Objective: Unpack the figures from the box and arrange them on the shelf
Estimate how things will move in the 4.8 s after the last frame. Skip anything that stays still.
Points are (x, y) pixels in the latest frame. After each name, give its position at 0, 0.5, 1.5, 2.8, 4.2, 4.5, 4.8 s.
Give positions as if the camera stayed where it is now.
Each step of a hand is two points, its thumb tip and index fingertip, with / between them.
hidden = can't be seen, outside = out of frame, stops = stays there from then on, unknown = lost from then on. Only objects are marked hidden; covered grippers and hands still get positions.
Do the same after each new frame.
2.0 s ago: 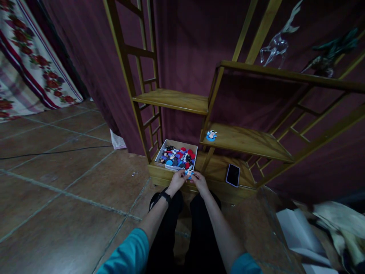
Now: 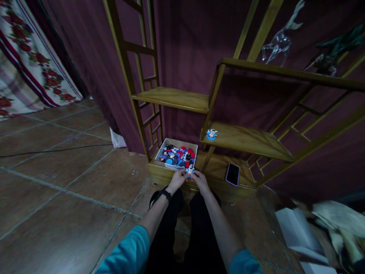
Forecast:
small white figure on blue round base: (190, 171) (190, 171) (190, 170) (193, 172) (213, 122) stops
right hand: (191, 174)/(190, 172) (192, 174)/(190, 171) (193, 174)/(191, 170) (195, 175)/(193, 171) (211, 123)/(213, 123) stops

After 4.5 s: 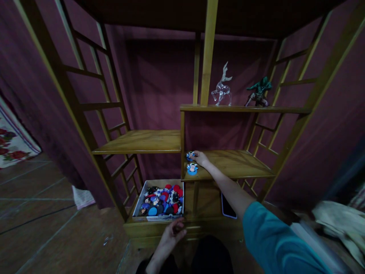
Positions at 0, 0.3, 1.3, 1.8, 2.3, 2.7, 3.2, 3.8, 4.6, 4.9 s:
blue round figure base: (153, 212) (153, 212) (153, 212) (153, 212) (153, 212) (153, 212) (155, 198) (143, 194) (148, 193) (157, 193)
left hand: (186, 232)/(185, 221) (185, 231)/(184, 221) (170, 229)/(172, 222) (145, 208)/(143, 202) (141, 199)/(138, 195) (143, 199)/(141, 194) (155, 195)/(154, 194) (144, 196)/(142, 193) (148, 196)/(147, 192) (156, 194)/(156, 192)
right hand: (189, 158)/(190, 156) (189, 158)/(191, 156) (193, 210)/(190, 208) (170, 204)/(168, 205) (155, 211)/(154, 206) (154, 211)/(154, 208) (156, 198)/(154, 197) (155, 204)/(156, 200) (165, 191)/(166, 189) (169, 189)/(172, 187)

